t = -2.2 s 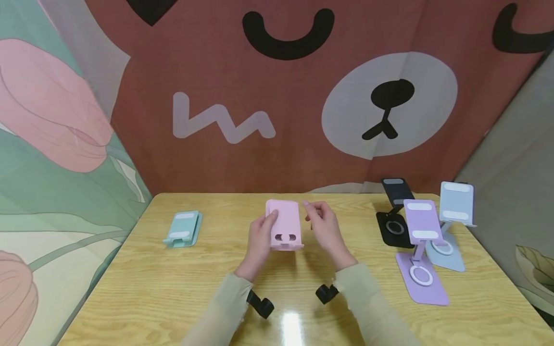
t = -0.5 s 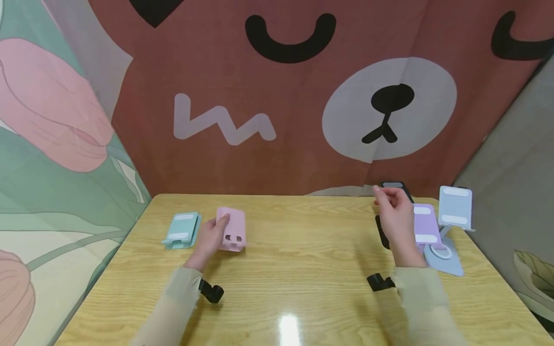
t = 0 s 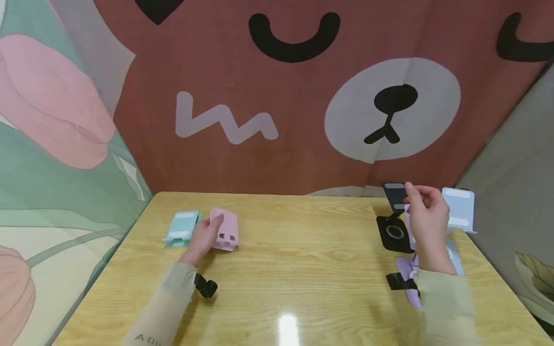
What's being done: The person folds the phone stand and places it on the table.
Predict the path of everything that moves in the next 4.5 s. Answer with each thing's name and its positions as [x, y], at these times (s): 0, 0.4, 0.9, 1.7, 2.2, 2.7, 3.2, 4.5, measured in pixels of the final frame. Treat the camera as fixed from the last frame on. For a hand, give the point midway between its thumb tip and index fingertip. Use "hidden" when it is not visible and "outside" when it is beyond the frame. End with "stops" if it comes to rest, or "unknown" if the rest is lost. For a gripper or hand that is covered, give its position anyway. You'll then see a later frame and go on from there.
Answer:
purple phone stand: [410, 258] [410, 258] [410, 258] [410, 258] [420, 255] [419, 255] [419, 255] [399, 242]
left hand: [221, 219] [214, 216] [215, 217] [217, 222] [216, 222] [217, 225] [217, 215] [240, 211]
right hand: [414, 186] [436, 192] [448, 207] [441, 224] [435, 225] unknown

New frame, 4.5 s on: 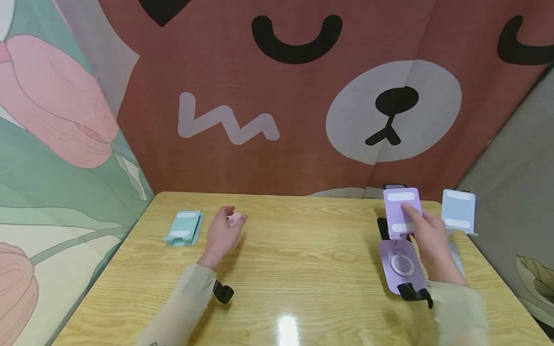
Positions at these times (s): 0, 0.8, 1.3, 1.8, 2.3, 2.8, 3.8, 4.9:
purple phone stand: [402, 239] [378, 231] [361, 227] [340, 222] [325, 220] [317, 221] [312, 223] [308, 223]
left hand: [241, 212] [259, 218] [270, 220] [283, 226] [299, 230] [304, 236] [300, 234] [291, 232]
right hand: [407, 205] [387, 195] [370, 192] [347, 188] [332, 189] [325, 189] [330, 190] [327, 195]

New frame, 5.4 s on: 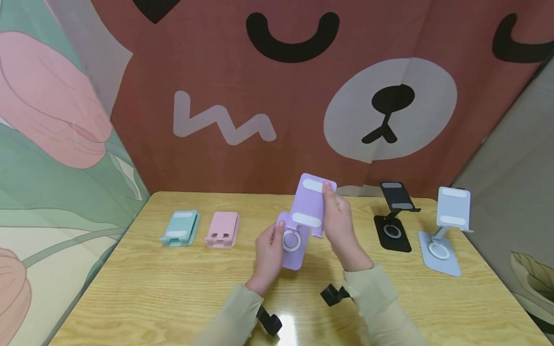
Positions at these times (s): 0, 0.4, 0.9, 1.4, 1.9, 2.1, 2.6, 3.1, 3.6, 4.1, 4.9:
purple phone stand: [303, 220] [300, 222] [298, 224] [297, 228] [296, 231] [294, 232] [292, 234] [291, 235] [295, 234] [298, 234] [294, 228]
left hand: [288, 229] [287, 229] [285, 228] [285, 228] [286, 227] [285, 226] [286, 226] [286, 225] [285, 218] [294, 224] [288, 218]
right hand: [322, 193] [317, 201] [313, 205] [309, 214] [306, 218] [305, 219] [302, 223] [302, 224] [306, 221] [309, 219] [301, 218]

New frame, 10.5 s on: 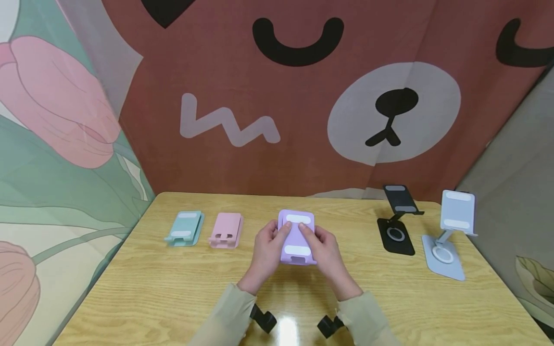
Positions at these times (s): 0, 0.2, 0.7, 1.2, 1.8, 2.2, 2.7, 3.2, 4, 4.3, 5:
purple phone stand: [297, 236] [297, 237] [297, 237] [296, 237] [297, 237] [291, 235] [286, 235] [278, 233] [274, 232] stops
left hand: [292, 226] [292, 226] [293, 227] [292, 227] [292, 227] [287, 225] [282, 226] [275, 224] [269, 222] [267, 223] [264, 230]
right hand: [303, 227] [303, 227] [303, 228] [302, 229] [302, 229] [312, 227] [323, 223] [344, 214] [390, 193] [397, 190] [417, 189]

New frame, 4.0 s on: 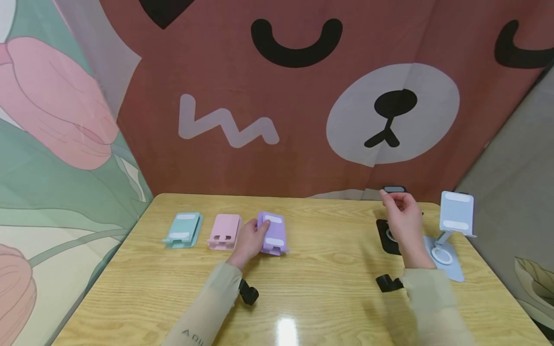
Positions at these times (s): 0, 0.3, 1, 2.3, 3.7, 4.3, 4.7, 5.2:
black phone stand: [390, 228] [390, 228] [390, 228] [398, 219] [379, 213] [360, 206] [352, 206] [337, 207]
left hand: [268, 223] [266, 225] [263, 231] [261, 233] [268, 219] [273, 221] [278, 222] [282, 220]
right hand: [389, 194] [396, 191] [416, 190] [415, 199] [386, 187] [367, 184] [359, 183] [346, 184]

